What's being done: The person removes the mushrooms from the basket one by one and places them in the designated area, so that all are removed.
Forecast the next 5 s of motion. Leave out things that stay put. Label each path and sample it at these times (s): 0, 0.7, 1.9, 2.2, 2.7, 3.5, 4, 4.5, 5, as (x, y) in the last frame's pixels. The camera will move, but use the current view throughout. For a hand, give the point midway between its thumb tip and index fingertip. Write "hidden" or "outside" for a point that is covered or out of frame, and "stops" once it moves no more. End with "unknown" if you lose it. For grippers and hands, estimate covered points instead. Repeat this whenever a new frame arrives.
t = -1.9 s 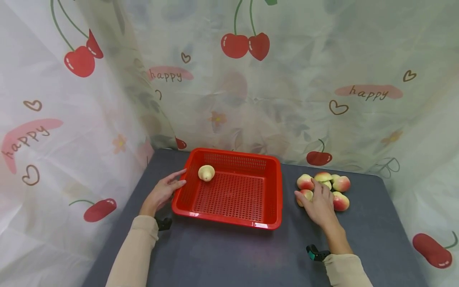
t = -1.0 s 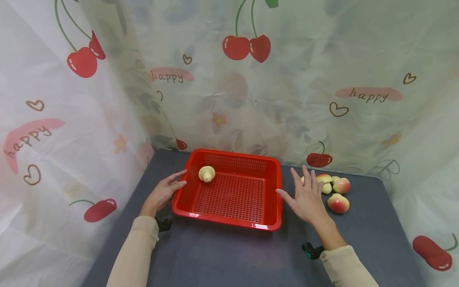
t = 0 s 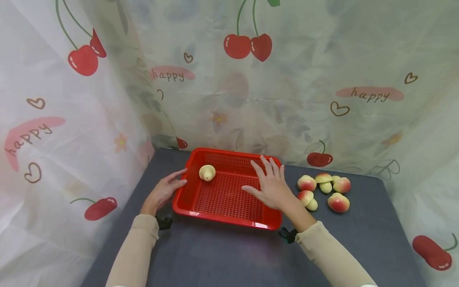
right hand: (247, 173) (238, 173) (216, 168) (212, 171) (210, 173) (206, 171) stops

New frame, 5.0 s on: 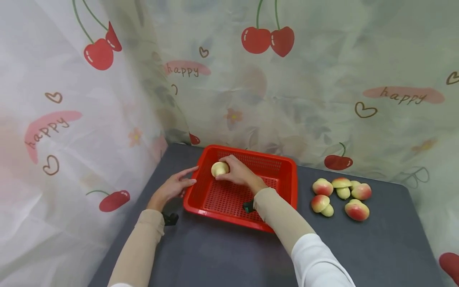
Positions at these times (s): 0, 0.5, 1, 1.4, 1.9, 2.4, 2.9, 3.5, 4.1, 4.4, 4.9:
toy mushroom with cream stem: (219, 170) (225, 167) (232, 166) (237, 167) (248, 168) (266, 172) (284, 176) (316, 190) (338, 209) (340, 215) (342, 221)
right hand: (218, 169) (223, 167) (228, 167) (234, 167) (245, 168) (263, 170) (282, 174) (313, 186) (335, 204) (337, 211) (339, 217)

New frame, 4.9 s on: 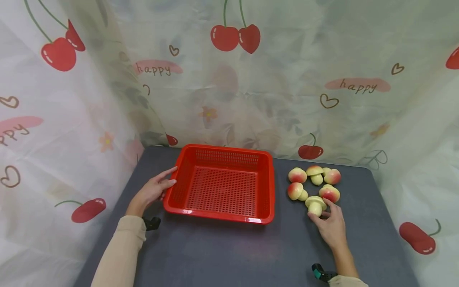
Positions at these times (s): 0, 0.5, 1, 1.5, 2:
toy mushroom with cream stem: (316, 206) (315, 201) (315, 195) (313, 197) (313, 199)

